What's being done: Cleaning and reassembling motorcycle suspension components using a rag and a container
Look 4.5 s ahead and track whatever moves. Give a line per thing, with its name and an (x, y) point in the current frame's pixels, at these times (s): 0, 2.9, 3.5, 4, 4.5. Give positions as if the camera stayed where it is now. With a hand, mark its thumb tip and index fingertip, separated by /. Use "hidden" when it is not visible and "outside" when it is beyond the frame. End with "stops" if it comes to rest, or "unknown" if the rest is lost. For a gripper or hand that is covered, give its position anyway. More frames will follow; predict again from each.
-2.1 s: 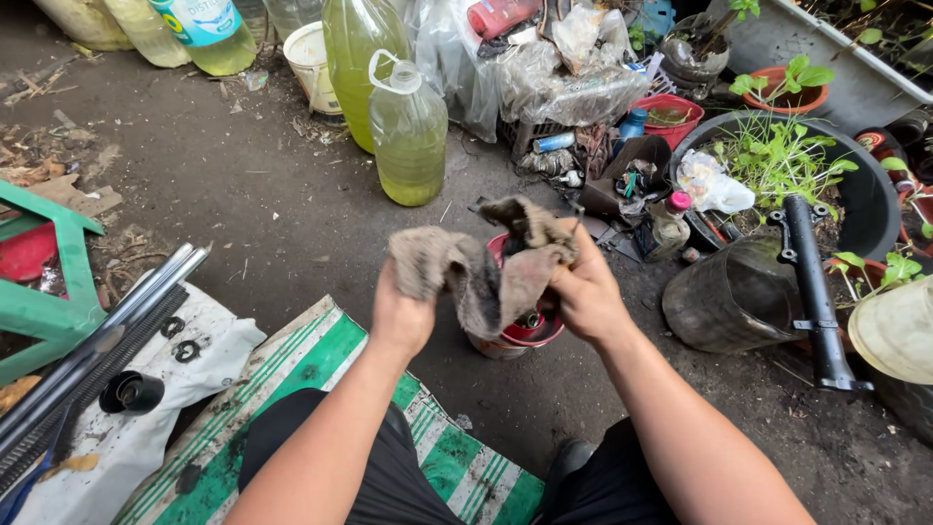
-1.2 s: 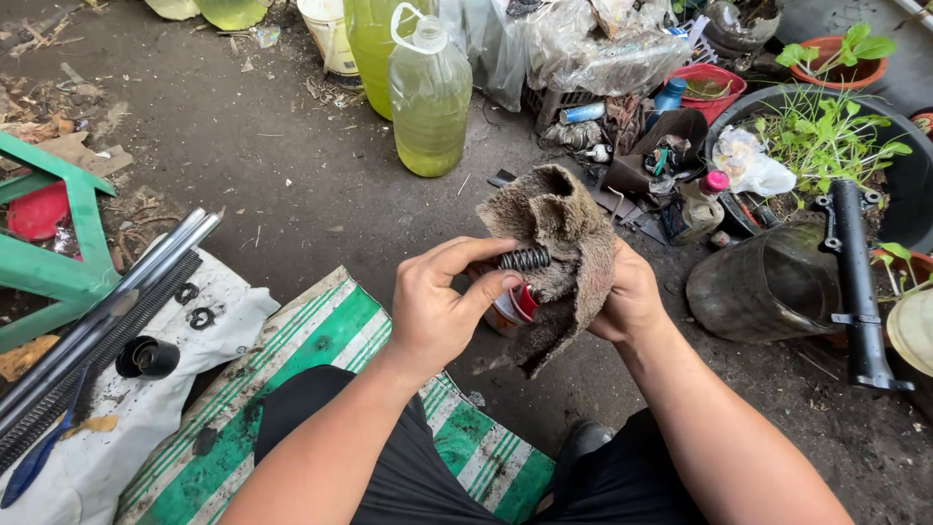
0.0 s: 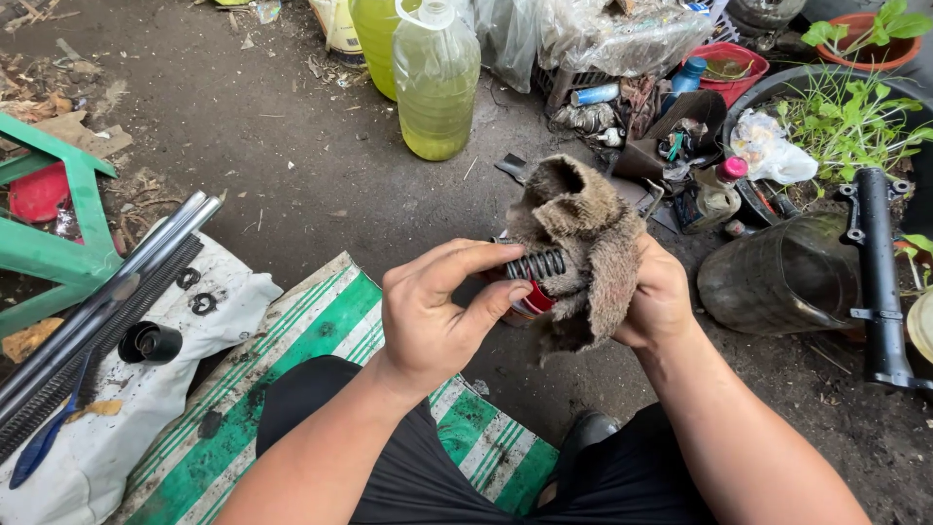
dirty brown rag: (586, 248) (576, 262) (566, 256) (588, 240) (579, 298)
short black coil spring: (532, 265) hidden (552, 243) (515, 220) (550, 229)
hex key with yellow-wrapped handle: (649, 210) (617, 217) (610, 212) (624, 260) (620, 275)
left hand: (524, 277)/(519, 251) (594, 382)/(597, 349) (554, 245)/(556, 228) (496, 223)/(501, 205) (566, 288)/(577, 273)
right hand: (610, 253)/(590, 242) (586, 228)/(575, 211) (574, 244)/(565, 221) (600, 241)/(594, 243) (585, 291)/(576, 294)

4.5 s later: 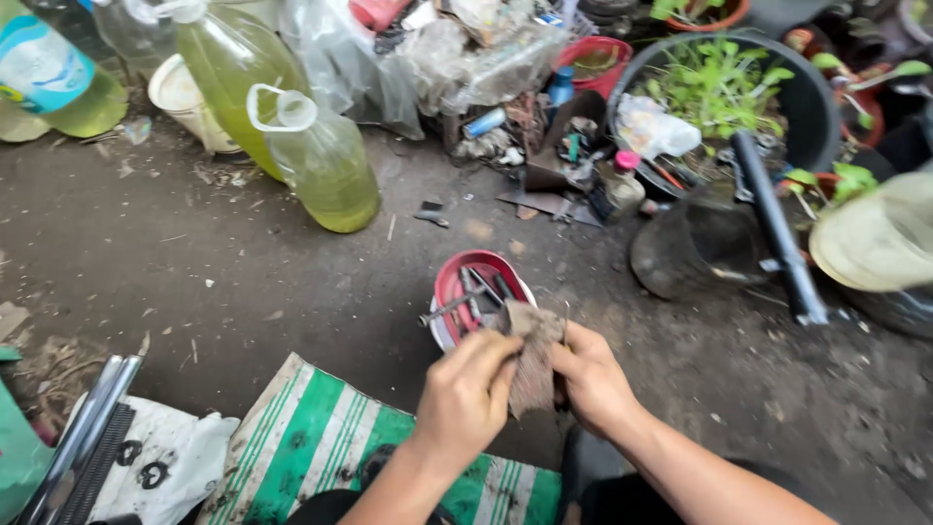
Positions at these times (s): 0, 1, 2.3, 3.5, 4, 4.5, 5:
dirty brown rag: (534, 353) (584, 335) (515, 283) (646, 297) (641, 312) (643, 312) (643, 304)
short black coil spring: (479, 334) (574, 376) (535, 342) (475, 307) (468, 302) (519, 291) (519, 291)
short dark metal tube: (504, 287) (504, 287) (504, 287) (504, 287) (504, 287) (504, 287) (533, 312)
hex key with yellow-wrapped handle: (566, 321) (647, 362) (584, 318) (670, 252) (657, 264) (655, 263) (658, 257)
left hand: (510, 364)/(518, 345) (530, 334)/(543, 317) (506, 312)/(527, 310) (464, 303)/(470, 283) (457, 291)/(456, 282) (469, 290)/(467, 280) (542, 319)/(528, 294)
right hand: (537, 346)/(530, 348) (621, 327)/(619, 326) (540, 366)/(554, 257) (640, 279)/(639, 269) (629, 288)/(635, 277) stops

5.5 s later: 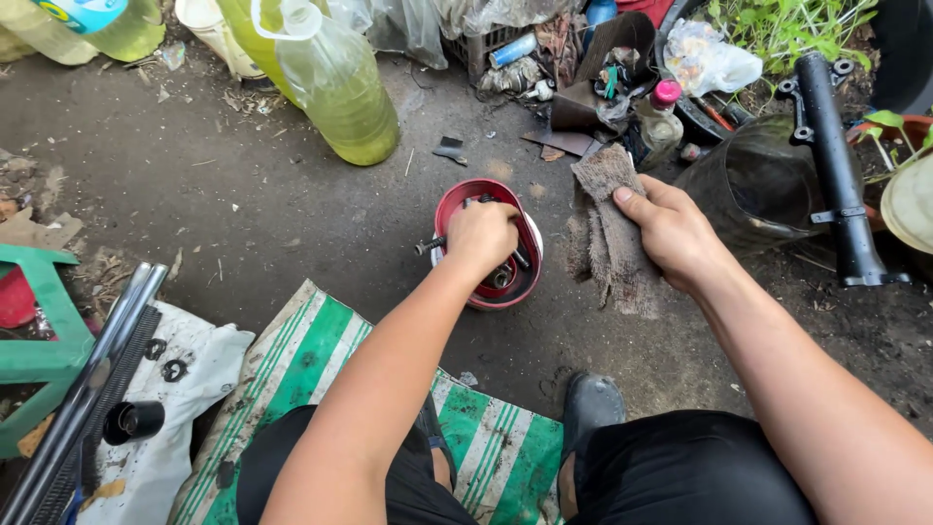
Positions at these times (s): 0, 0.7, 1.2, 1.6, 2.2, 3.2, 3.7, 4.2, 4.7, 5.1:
dirty brown rag: (612, 233) (559, 282) (580, 283) (588, 253) (550, 280) (390, 224) (318, 164) (389, 186) (453, 185) (486, 221)
short dark metal tube: (518, 252) (478, 261) (501, 263) (543, 204) (466, 250) (319, 246) (212, 243) (245, 308) (254, 301) (329, 299)
hex key with yellow-wrapped handle: hidden hidden (560, 201) hidden hidden (541, 229) (499, 256) (473, 291) (487, 323) (487, 323)
left hand: (504, 226)/(514, 224) (445, 243)/(472, 223) (484, 287)/(470, 226) (370, 205)/(466, 205) (451, 233)/(444, 210) (337, 211)/(348, 196) (254, 194)/(279, 179) (316, 201)/(348, 188) (294, 189)/(331, 183) (341, 207)/(360, 202)
right hand: (600, 189)/(586, 189) (558, 238)/(536, 198) (571, 237)/(556, 225) (592, 211)/(583, 195) (545, 230)/(535, 208) (564, 241)/(557, 225) (533, 267)/(532, 254) (507, 254)/(503, 220) (549, 232)/(547, 211) (586, 231)/(593, 219)

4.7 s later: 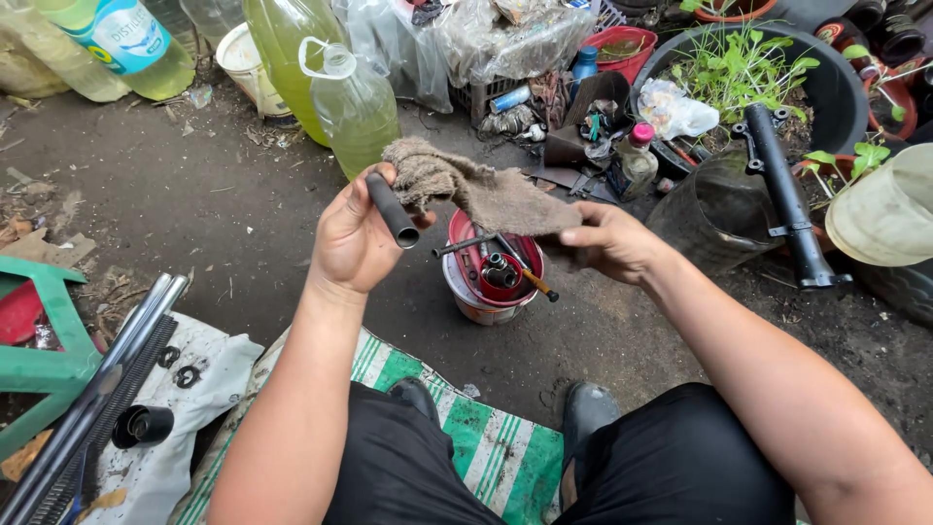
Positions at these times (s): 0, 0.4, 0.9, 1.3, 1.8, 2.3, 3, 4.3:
dirty brown rag: (481, 190) (508, 220) (560, 251) (527, 238) (547, 242) (553, 247) (544, 252) (516, 262)
short dark metal tube: (391, 210) (420, 231) (489, 216) (513, 230) (590, 190) (615, 195) (584, 189) (540, 239)
left hand: (359, 181)/(387, 179) (389, 203)/(403, 202) (454, 200)/(455, 193) (489, 221)/(481, 210) (465, 254)/(465, 253) (470, 298)/(494, 248) (532, 277)/(522, 252) (492, 242)/(504, 229)
right hand: (558, 235)/(555, 220) (591, 230)/(596, 222) (594, 215)/(579, 211) (555, 249)/(550, 226) (615, 211)/(608, 175) (639, 213)/(629, 168) (620, 207)/(608, 175) (555, 248)/(559, 229)

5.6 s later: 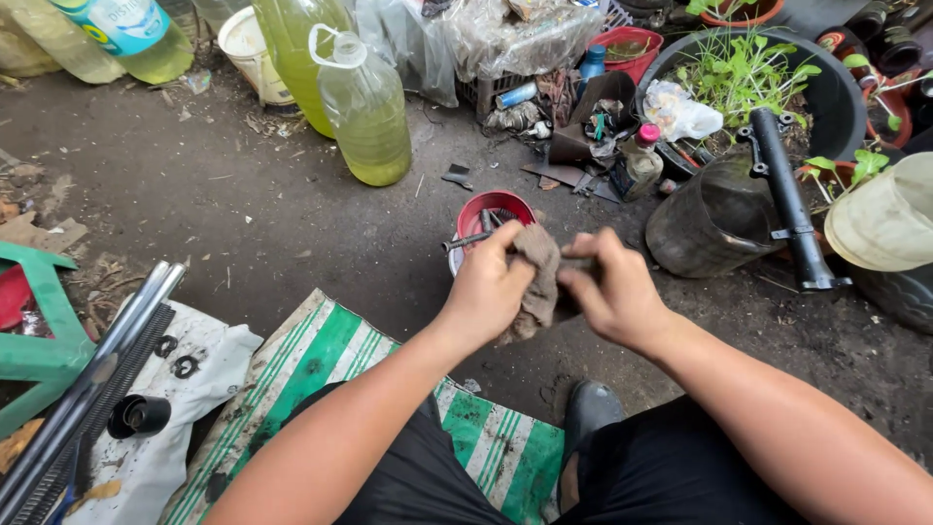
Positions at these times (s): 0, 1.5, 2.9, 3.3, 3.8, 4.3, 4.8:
dirty brown rag: (536, 277) (531, 261) (564, 265) (547, 298) (543, 304) (542, 305) (531, 287)
short dark metal tube: (573, 262) (624, 212) (516, 245) (535, 247) (535, 256) (536, 286) (536, 300)
left hand: (524, 266)/(547, 248) (479, 236)/(511, 228) (499, 267)/(518, 238) (534, 283)/(549, 257) (538, 287)/(549, 276) (532, 288)/(535, 267) (517, 279)/(530, 252)
right hand: (561, 278)/(567, 260) (668, 215)/(636, 203) (620, 231)/(589, 213) (552, 284)/(544, 238) (547, 292)/(546, 248) (536, 304)/(530, 266) (525, 321)/(523, 272)

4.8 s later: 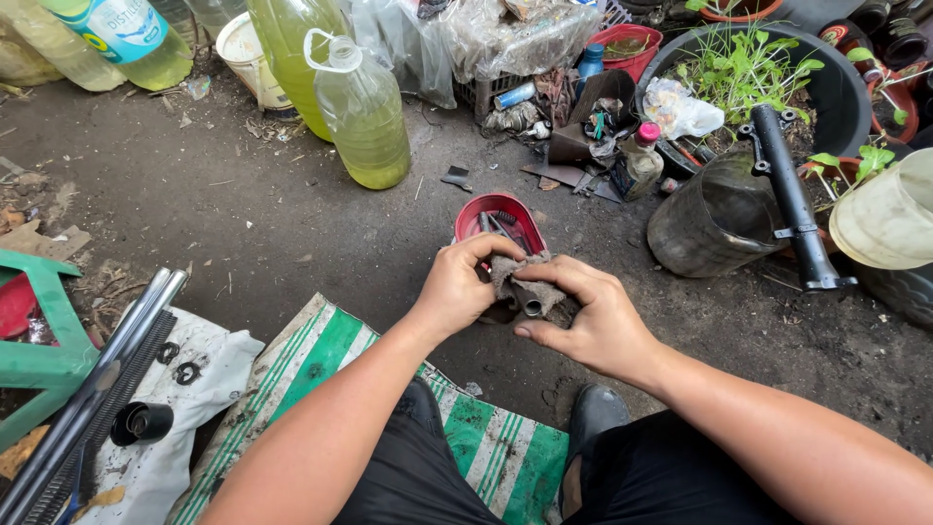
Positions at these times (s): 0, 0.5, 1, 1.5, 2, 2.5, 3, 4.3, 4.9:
dirty brown rag: (525, 289) (558, 331) (552, 332) (567, 287) (559, 315) (524, 298) (516, 275) (530, 371) (516, 387)
short dark metal tube: (529, 302) (552, 271) (559, 281) (569, 237) (545, 276) (518, 255) (478, 224) (536, 225) (553, 274)
left hand: (511, 281)/(523, 253) (539, 331)/(546, 321) (540, 330)/(546, 316) (538, 291)/(537, 287) (562, 292)/(555, 244) (514, 263)/(519, 224) (489, 242)/(490, 209) (503, 390)/(515, 393) (483, 399)/(487, 410)
right hand: (517, 324)/(515, 274) (538, 277)/(545, 251) (539, 284)/(548, 260) (603, 233)/(585, 222) (552, 258)/(533, 268) (537, 291)/(531, 293) (549, 266)/(536, 266) (546, 241)/(550, 228) (551, 293)/(549, 270)

